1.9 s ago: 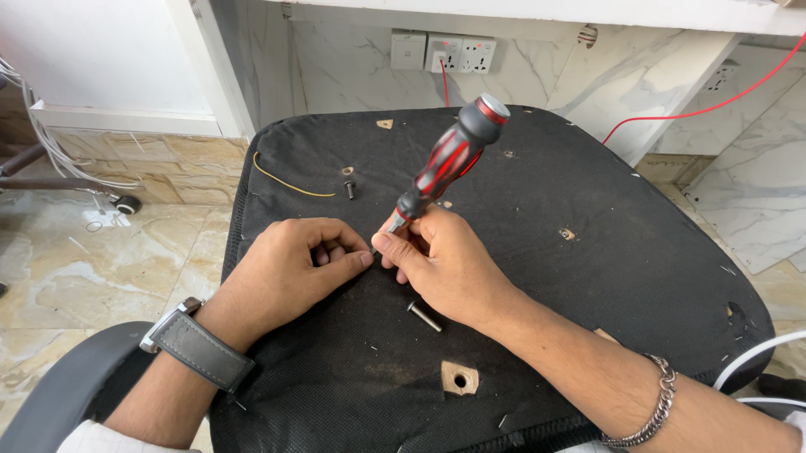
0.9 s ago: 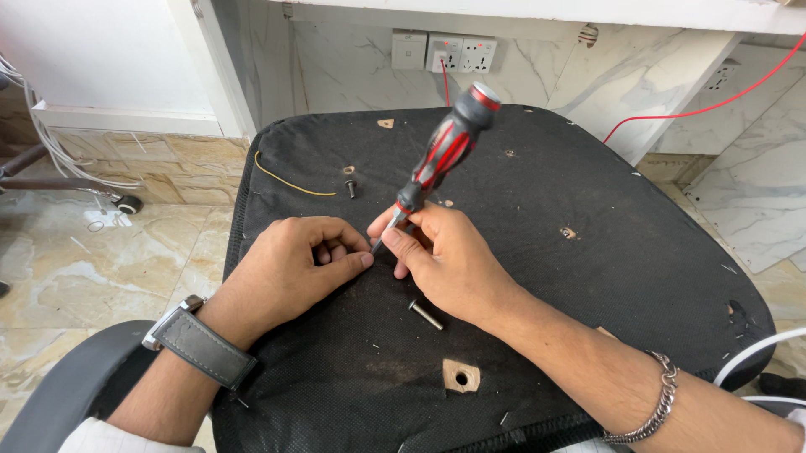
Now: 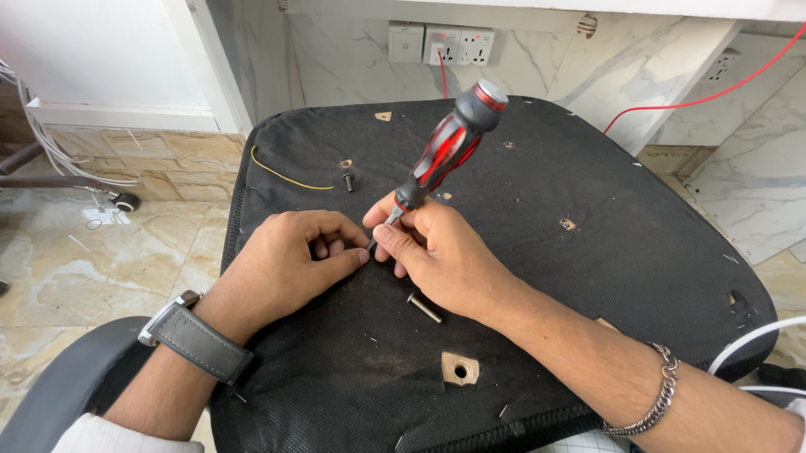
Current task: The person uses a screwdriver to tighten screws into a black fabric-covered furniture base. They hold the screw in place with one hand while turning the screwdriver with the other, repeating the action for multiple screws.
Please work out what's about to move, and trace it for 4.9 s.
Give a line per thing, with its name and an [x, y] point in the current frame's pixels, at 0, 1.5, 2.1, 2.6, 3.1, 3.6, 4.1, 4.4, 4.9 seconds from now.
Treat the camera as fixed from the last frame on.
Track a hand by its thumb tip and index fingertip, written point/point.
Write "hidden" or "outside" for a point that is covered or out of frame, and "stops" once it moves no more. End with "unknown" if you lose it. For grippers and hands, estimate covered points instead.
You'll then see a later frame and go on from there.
red and black screwdriver: [433, 164] [431, 158] [427, 157] [419, 153] [421, 158] [426, 161] [424, 157] [439, 168] [437, 166]
right hand: [376, 231]/[368, 234] [378, 232]/[369, 235] [383, 225]/[362, 229] [388, 216]/[364, 231] [380, 225]/[364, 231] [382, 220]/[369, 228] [381, 224]/[366, 231] [376, 227]/[381, 239] [374, 231]/[377, 240]

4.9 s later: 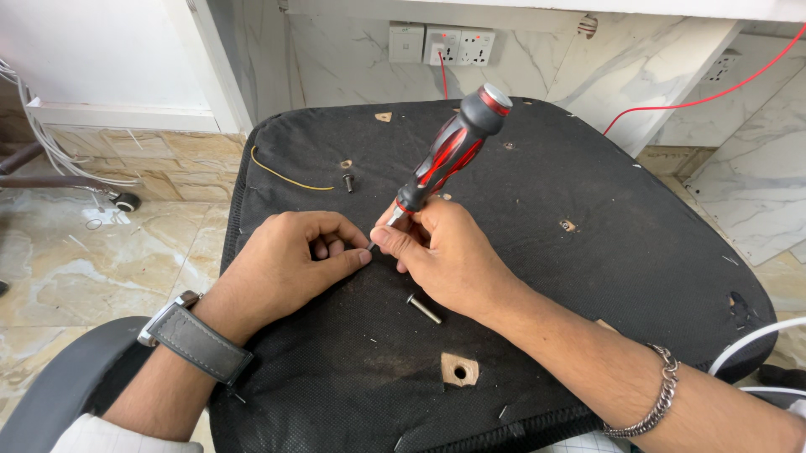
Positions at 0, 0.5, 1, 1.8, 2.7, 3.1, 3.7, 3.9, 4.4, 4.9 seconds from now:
red and black screwdriver: [437, 166] [430, 164] [422, 154] [433, 165] [427, 156] [436, 165] [430, 160] [427, 160] [431, 162] [425, 157]

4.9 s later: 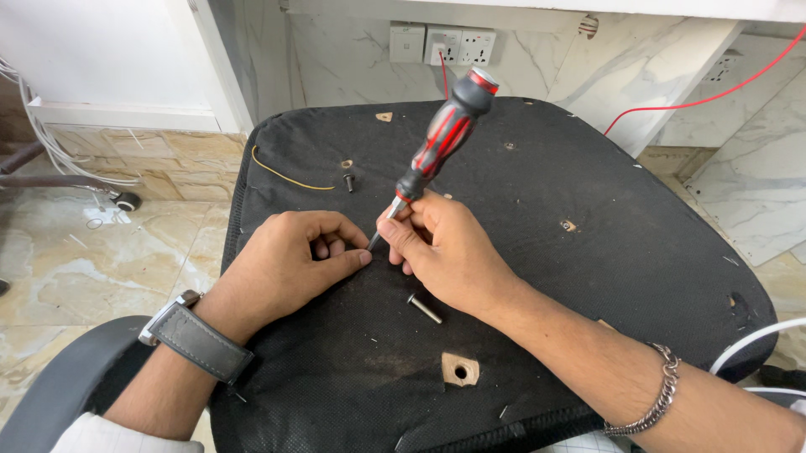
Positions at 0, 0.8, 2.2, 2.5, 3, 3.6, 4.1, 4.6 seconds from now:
red and black screwdriver: [428, 156] [426, 162] [441, 170] [440, 173] [441, 186] [441, 177] [445, 175] [448, 171]
right hand: [380, 220]/[382, 233] [382, 226]/[371, 233] [375, 227]/[377, 243] [374, 232]/[377, 245] [370, 235]/[384, 249] [374, 231]/[389, 244] stops

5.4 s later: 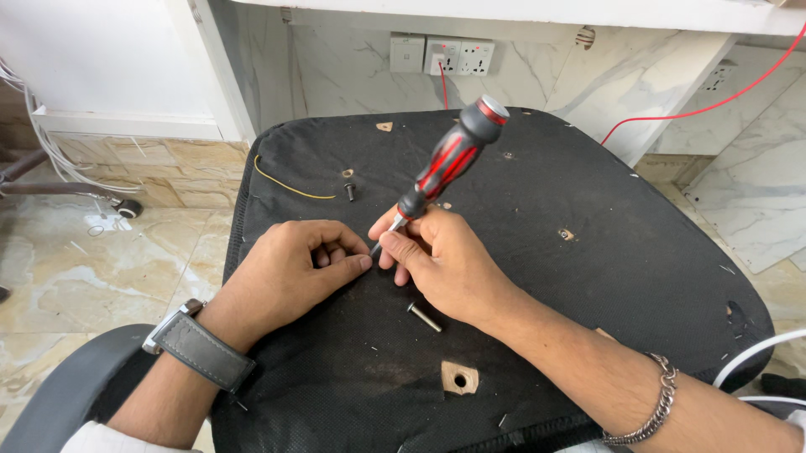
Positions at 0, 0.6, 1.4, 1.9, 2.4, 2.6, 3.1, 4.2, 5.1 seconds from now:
right hand: [382, 236]/[375, 242] [381, 232]/[375, 238] [379, 232]/[375, 235] [380, 232]/[379, 237] [380, 234]/[379, 233] [379, 235]/[386, 246] [380, 231]/[384, 243] [379, 229]/[382, 227] [398, 197]/[404, 215]

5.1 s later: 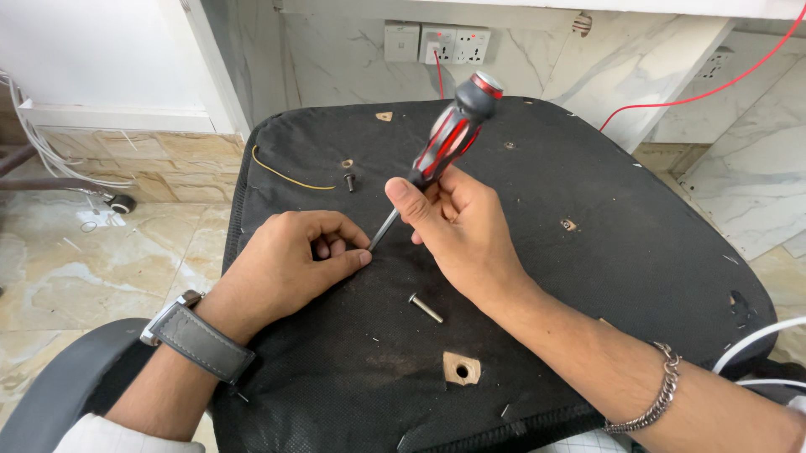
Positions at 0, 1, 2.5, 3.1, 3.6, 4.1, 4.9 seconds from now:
right hand: [398, 186]/[403, 205] [421, 183]/[411, 190] [432, 176]/[423, 188] [425, 177]/[431, 193] [424, 178]/[430, 197] [427, 182]/[425, 190] [445, 186]/[412, 179]

